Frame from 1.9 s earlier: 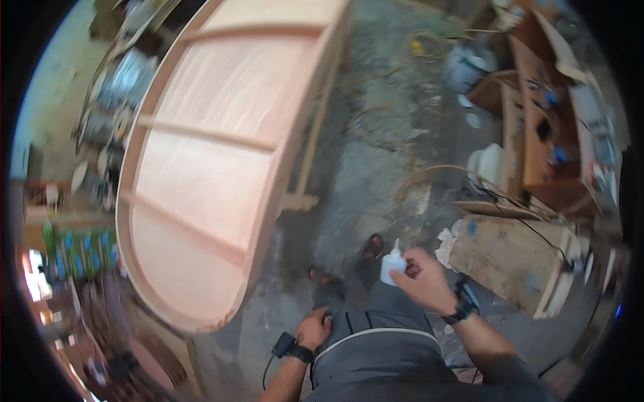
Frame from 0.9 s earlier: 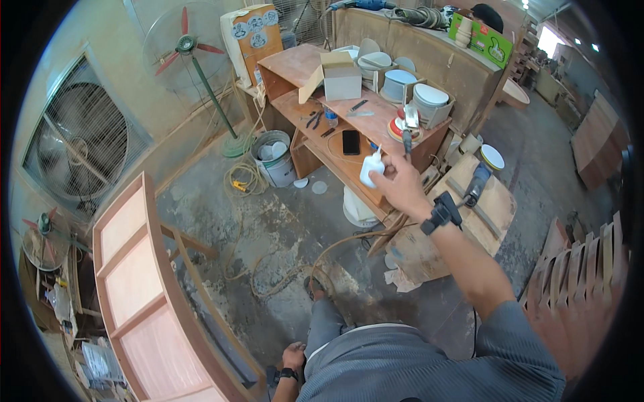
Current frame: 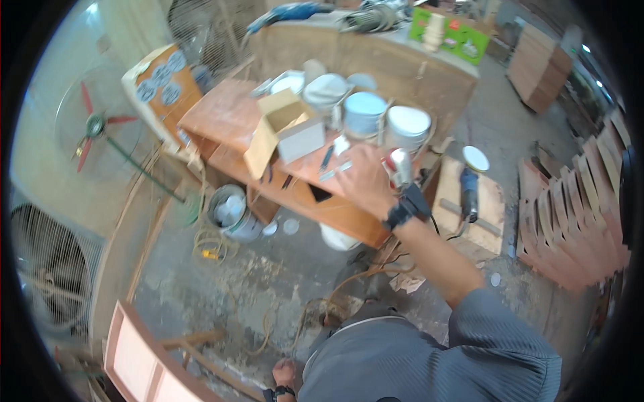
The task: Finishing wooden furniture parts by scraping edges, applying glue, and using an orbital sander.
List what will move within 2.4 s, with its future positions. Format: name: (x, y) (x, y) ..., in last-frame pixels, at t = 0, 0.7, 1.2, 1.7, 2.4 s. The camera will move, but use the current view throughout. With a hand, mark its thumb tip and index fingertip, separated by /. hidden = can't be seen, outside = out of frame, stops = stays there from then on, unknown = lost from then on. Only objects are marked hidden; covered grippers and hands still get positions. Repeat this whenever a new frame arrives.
red and silver orbital sander with yellow pad: (395, 167) (382, 172) (387, 170) (389, 271) (396, 393)
left hand: (290, 362)/(293, 362) (311, 359)/(312, 360) (358, 386)/(358, 386) outside unknown
right hand: (342, 169)/(350, 152) (381, 171)/(384, 152) (386, 169)/(385, 150) (395, 271)/(382, 248) (404, 392)/(380, 395)

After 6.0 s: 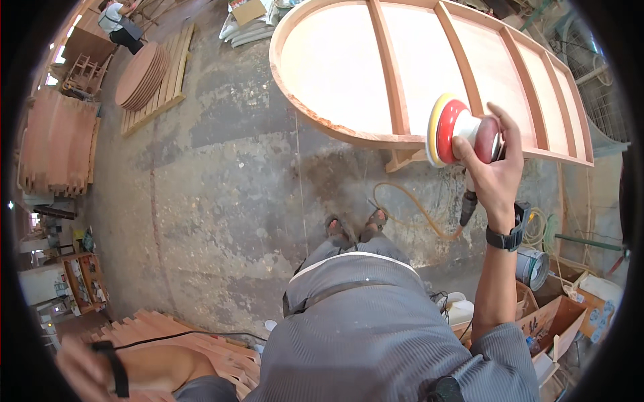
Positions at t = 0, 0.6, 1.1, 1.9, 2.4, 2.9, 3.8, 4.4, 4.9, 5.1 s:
red and silver orbital sander with yellow pad: (464, 134) (385, 139) (393, 131) (384, 132) (345, 122) (359, 127) (329, 115) (325, 116) (309, 113) (293, 91)
right hand: (461, 139)/(489, 109) (388, 141)/(397, 120) (389, 137)/(405, 124) (377, 129)/(402, 132) (348, 119)/(367, 123) (354, 120)/(378, 123) (326, 112)/(349, 106) (318, 121)/(335, 103) (305, 128)/(312, 100) (291, 106)/(298, 82)

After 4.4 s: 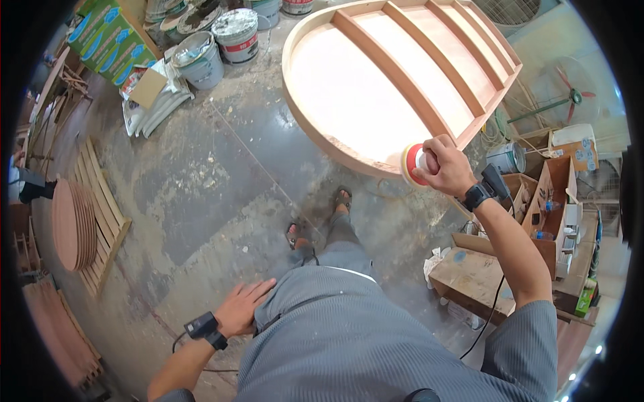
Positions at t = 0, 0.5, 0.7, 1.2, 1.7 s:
red and silver orbital sander with yellow pad: (421, 164) (408, 169) (374, 154) (385, 161) (376, 163)
left hand: (261, 320)/(272, 290) (272, 329)/(290, 300) (278, 329)/(295, 301) (281, 323)/(297, 296) (269, 290)/(285, 266)
right hand: (417, 171)/(422, 149) (409, 183)/(408, 156) (384, 170)/(378, 142) (390, 174)/(391, 146) (381, 172)/(386, 150)

